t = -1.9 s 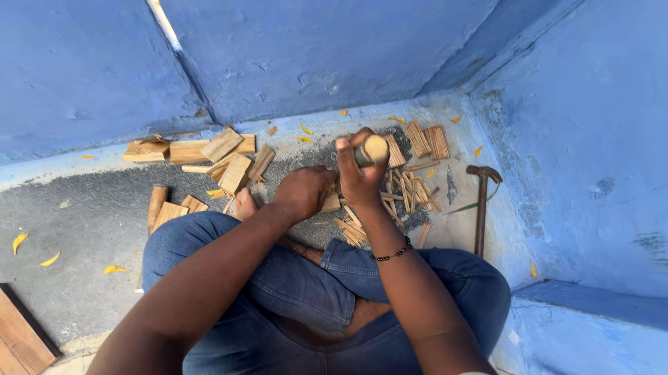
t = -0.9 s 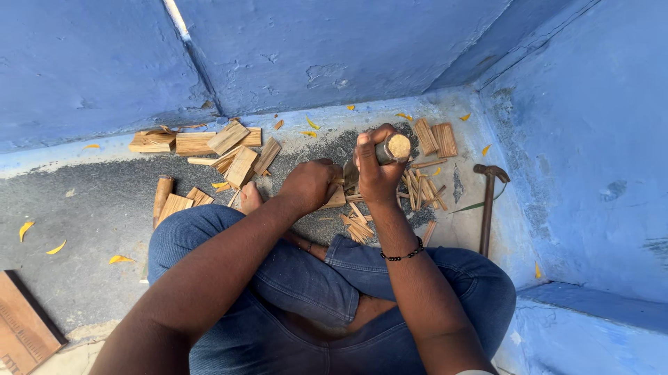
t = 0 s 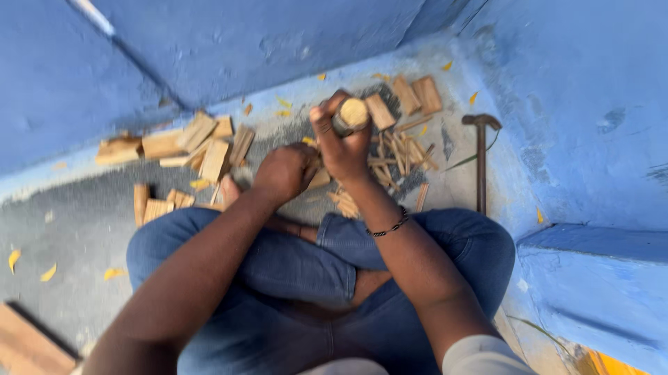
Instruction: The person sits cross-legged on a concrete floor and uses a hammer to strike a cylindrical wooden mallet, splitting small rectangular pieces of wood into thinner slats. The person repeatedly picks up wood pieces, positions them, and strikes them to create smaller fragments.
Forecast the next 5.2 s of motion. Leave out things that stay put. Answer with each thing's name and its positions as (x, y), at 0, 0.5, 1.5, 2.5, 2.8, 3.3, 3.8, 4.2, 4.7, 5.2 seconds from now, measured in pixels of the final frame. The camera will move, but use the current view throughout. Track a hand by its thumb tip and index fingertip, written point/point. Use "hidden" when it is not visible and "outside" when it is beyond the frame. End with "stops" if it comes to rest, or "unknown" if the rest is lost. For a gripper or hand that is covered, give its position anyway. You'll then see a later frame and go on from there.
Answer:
chisel with round wooden handle: (342, 125) (362, 135) (339, 131) (338, 131) (342, 134) (340, 126) (325, 137) (362, 125) (347, 123) (343, 126)
left hand: (316, 164)/(315, 157) (314, 152)/(320, 144) (311, 157)/(313, 158) (300, 161)/(307, 154) (301, 162)/(305, 158) (300, 160)/(306, 153) (299, 160)/(301, 158) (305, 162)/(310, 156) (313, 159)/(318, 155) (313, 168)/(315, 160)
right hand: (316, 108)/(328, 117) (342, 114)/(349, 115) (317, 116)/(328, 126) (314, 113)/(324, 126) (320, 114)/(328, 124) (318, 112)/(326, 124) (304, 125)/(316, 137) (340, 108)/(350, 110) (327, 106)/(339, 119) (318, 114)/(329, 128)

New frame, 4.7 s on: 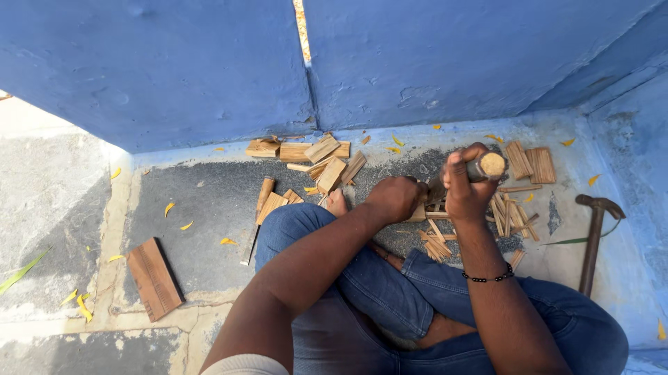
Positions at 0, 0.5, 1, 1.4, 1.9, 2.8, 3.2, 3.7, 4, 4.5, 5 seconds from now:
chisel with round wooden handle: (470, 173) (468, 174) (466, 176) (453, 177) (464, 174) (446, 183) (446, 178) (469, 172) (454, 167) (438, 178) (449, 183)
small rectangular wood piece: hidden (417, 197) (420, 197) (419, 198) (418, 200) (415, 203) (414, 204) (418, 201) (414, 176) (412, 174) (392, 157)
left hand: (417, 197)/(421, 194) (416, 204)/(419, 198) (415, 202)/(421, 195) (413, 201)/(410, 201) (407, 202)/(417, 197) (407, 203)/(410, 199) (409, 199)/(411, 196) (406, 195)/(416, 189) (407, 168)/(409, 161) (408, 164)/(407, 157) (386, 152)/(384, 146)
right hand: (455, 154)/(461, 168) (449, 158)/(454, 173) (446, 156)/(452, 174) (430, 160)/(440, 175) (443, 156)/(451, 163) (429, 168)/(432, 177) (428, 163)/(431, 177) (452, 158)/(456, 170) (432, 169)/(438, 173) (423, 183)/(427, 183) (443, 196)/(446, 193)

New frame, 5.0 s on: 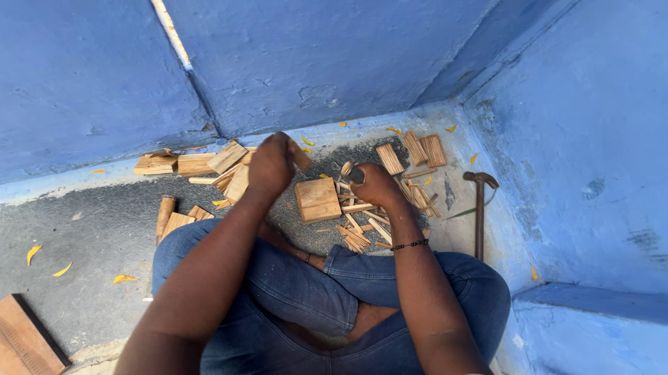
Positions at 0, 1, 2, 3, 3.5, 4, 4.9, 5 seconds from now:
chisel with round wooden handle: (355, 175) (364, 166) (361, 157) stops
small rectangular wood piece: (299, 156) (343, 210) (338, 215) (327, 194) stops
left hand: (291, 151)/(289, 147) (344, 200)/(341, 198) (335, 218)/(340, 205) (324, 200)/(330, 190) stops
right hand: (352, 187)/(355, 185) (351, 175)/(357, 175) (338, 152)/(342, 134) (342, 147)/(350, 156) (344, 150)/(349, 158) (349, 147)/(350, 156) stops

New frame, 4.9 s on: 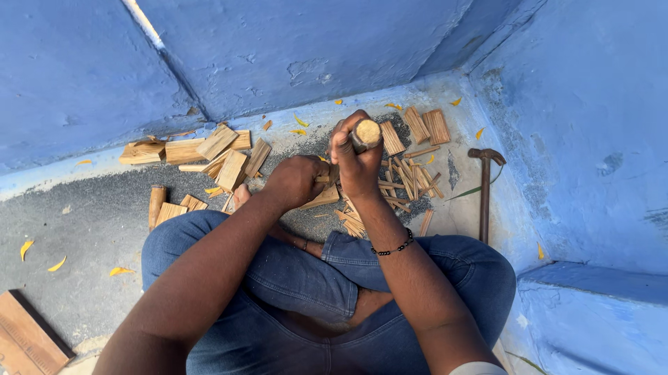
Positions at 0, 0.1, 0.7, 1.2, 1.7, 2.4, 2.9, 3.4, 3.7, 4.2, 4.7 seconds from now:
chisel with round wooden handle: (356, 144) (356, 144) (357, 157) (364, 158) (351, 152) (356, 147) (363, 148) (360, 144) stops
right hand: (341, 134)/(342, 141) (341, 135)/(343, 142) (341, 145)/(349, 150) (342, 144)/(351, 149) (330, 142)/(339, 148) (339, 137)/(344, 150) (346, 133)/(352, 143) (342, 132)/(347, 143) stops

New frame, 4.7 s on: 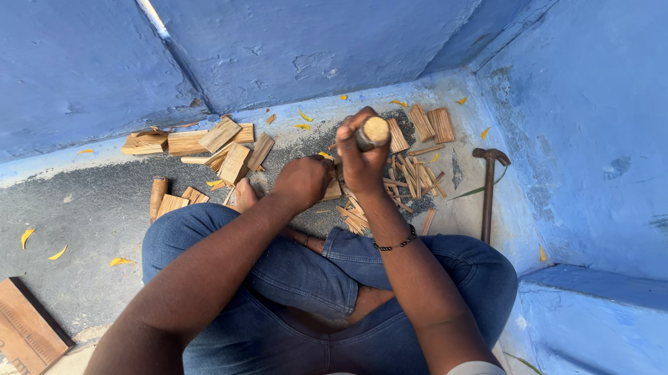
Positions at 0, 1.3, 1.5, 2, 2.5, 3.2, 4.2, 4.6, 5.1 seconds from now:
chisel with round wooden handle: (361, 141) (360, 150) (372, 150) (355, 148) (360, 148) (361, 148) (353, 149) (346, 149) (356, 144)
right hand: (344, 128)/(350, 137) (337, 136)/(349, 144) (344, 136)/(355, 141) (335, 138)/(345, 144) (338, 130)/(347, 141) (340, 134)/(351, 143) (333, 133)/(341, 143) (326, 134)/(334, 142) (341, 135)/(345, 142)

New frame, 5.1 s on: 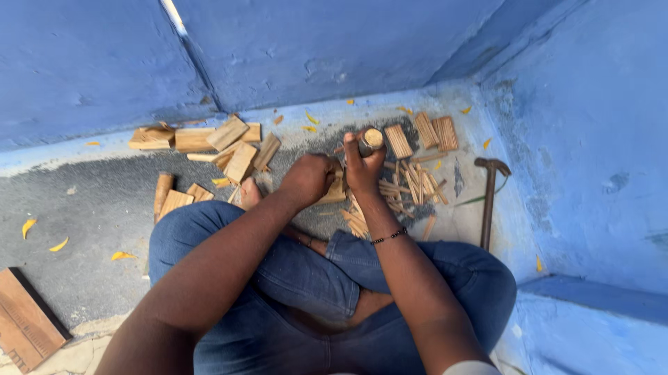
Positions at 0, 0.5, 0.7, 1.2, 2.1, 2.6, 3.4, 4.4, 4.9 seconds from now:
chisel with round wooden handle: (364, 147) (387, 145) (378, 147) (372, 148) (366, 147) (364, 147) (364, 157) (384, 159) (363, 147)
right hand: (350, 138)/(353, 145) (375, 129)/(379, 139) (364, 130)/(369, 141) (355, 134)/(360, 144) (350, 134)/(355, 143) (346, 133)/(353, 143) (343, 139)/(353, 150) (367, 140)/(374, 147) (342, 136)/(351, 144)

